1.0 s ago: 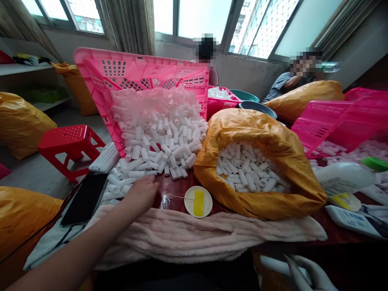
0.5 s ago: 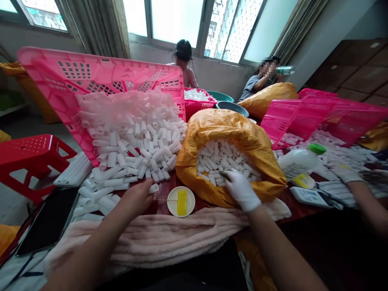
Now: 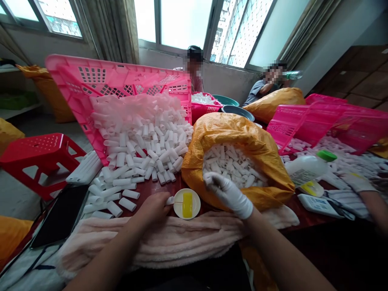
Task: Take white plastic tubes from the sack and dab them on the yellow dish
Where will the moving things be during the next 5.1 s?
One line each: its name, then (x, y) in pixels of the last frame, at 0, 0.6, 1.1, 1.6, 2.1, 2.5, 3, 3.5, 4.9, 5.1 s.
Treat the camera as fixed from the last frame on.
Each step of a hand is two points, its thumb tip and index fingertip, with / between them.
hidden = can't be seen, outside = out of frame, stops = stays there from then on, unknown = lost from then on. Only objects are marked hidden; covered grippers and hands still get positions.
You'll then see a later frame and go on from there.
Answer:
white plastic cap: (170, 200) (169, 200) (170, 201) (170, 200) (169, 199) (176, 204) (184, 210) (186, 210) hidden hidden
white plastic tube: (209, 181) (189, 192) (191, 195) (189, 202) (190, 208) (194, 203) (196, 204) (196, 206) hidden hidden
left hand: (171, 203)/(169, 205) (168, 203)/(168, 205) (168, 203)/(168, 205) (169, 203)/(168, 205) (168, 202)/(168, 204) (178, 206)/(179, 201) (184, 214)/(182, 214) (187, 213)/(184, 213) (131, 196)/(133, 198) (152, 193)/(154, 188)
right hand: (208, 182)/(202, 177) (195, 193)/(189, 190) (197, 198)/(190, 193) (199, 206)/(191, 203) (199, 210)/(192, 207) (204, 203)/(202, 195) (200, 199)/(197, 195) (200, 203)/(198, 198) (279, 244)/(274, 243) (237, 183)/(231, 177)

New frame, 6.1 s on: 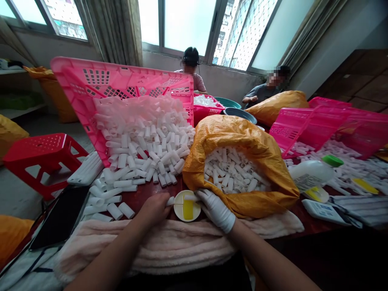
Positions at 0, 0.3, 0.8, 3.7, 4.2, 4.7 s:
white plastic tube: (192, 197) (190, 203) (187, 217) hidden hidden hidden
white plastic tube: hidden hidden hidden (191, 197) (190, 205) (187, 218)
right hand: (200, 201)/(192, 197) (199, 206)/(191, 200) (195, 224)/(188, 224) (196, 200)/(189, 197) (198, 209)/(191, 202) (191, 230)/(184, 231)

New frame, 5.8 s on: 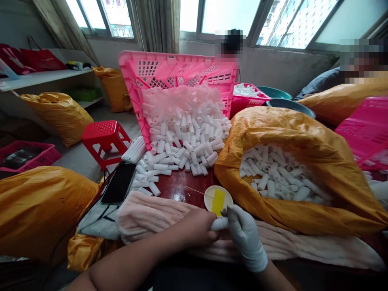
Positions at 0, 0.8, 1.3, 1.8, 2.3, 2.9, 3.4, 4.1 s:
white plastic cap: (215, 225) (252, 252) hidden hidden hidden hidden hidden hidden
white plastic tube: (224, 222) (272, 261) hidden hidden hidden hidden hidden hidden
white plastic cap: hidden hidden (167, 185) (201, 184) (203, 189) (203, 188) (202, 187) (223, 231)
white plastic tube: hidden hidden hidden hidden (220, 193) (219, 203) (216, 210) (245, 234)
left hand: (220, 236)/(215, 233) (192, 219)/(201, 217) (162, 184)/(168, 183) (200, 187)/(199, 187) (203, 191)/(199, 191) (203, 191)/(200, 191) (201, 190)/(200, 189) (234, 244)/(230, 242)
right hand: (230, 211)/(224, 219) (280, 261)/(278, 249) (308, 229)/(302, 221) unknown

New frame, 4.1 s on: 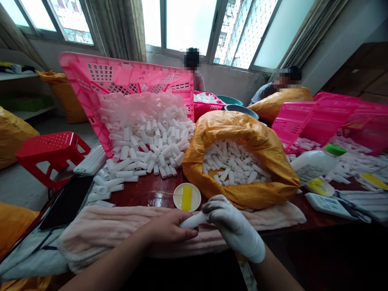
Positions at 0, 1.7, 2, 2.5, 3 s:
white plastic cap: hidden (167, 187) (170, 190) (171, 191) (173, 191)
white plastic tube: hidden hidden (207, 174) (189, 188) (188, 198)
left hand: (197, 232)/(195, 232) (161, 189)/(165, 188) (171, 192)/(169, 194) stops
right hand: (214, 217)/(208, 217) (201, 164)/(201, 163) (210, 171)/(207, 169) (195, 192)/(189, 186) (197, 200)/(188, 198)

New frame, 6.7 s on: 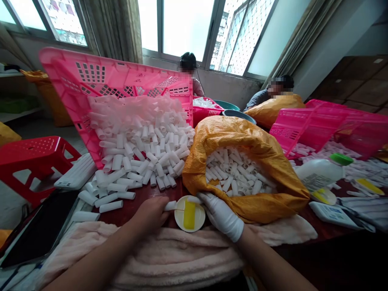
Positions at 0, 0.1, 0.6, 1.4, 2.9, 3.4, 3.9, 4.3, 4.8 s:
white plastic tube: (195, 200) (195, 204) (192, 210) (186, 220) hidden hidden hidden hidden hidden
white plastic cap: hidden hidden hidden hidden (140, 194) (161, 201) (170, 208) stops
white plastic tube: hidden hidden hidden hidden hidden hidden (193, 200) (192, 211) (187, 224)
left hand: (167, 210)/(167, 212) (167, 211)/(167, 212) (168, 210)/(168, 211) (171, 207)/(169, 206) (138, 199)/(134, 199) (156, 205)/(159, 202) (171, 210)/(167, 213) stops
right hand: (204, 201)/(194, 196) (203, 206)/(192, 203) (204, 214)/(195, 207) (196, 223)/(189, 216) (271, 229)/(266, 219) (209, 170)/(211, 168) (202, 202)/(193, 197) (201, 214)/(191, 211) (198, 239)/(191, 242)

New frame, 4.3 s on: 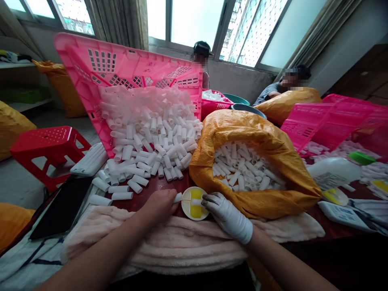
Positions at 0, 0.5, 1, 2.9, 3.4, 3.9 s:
white plastic cap: (178, 197) (176, 198) (181, 205) hidden hidden hidden
white plastic tube: (198, 202) (194, 214) (197, 204) hidden hidden hidden
white plastic tube: hidden hidden hidden hidden (207, 195) (200, 198)
left hand: (178, 202)/(173, 202) (178, 202)/(173, 203) (185, 212)/(186, 207) unknown
right hand: (207, 206)/(198, 202) (204, 229)/(197, 230) (211, 207)/(210, 205) (234, 181)/(231, 180) (219, 194)/(214, 185) (209, 201)/(200, 195)

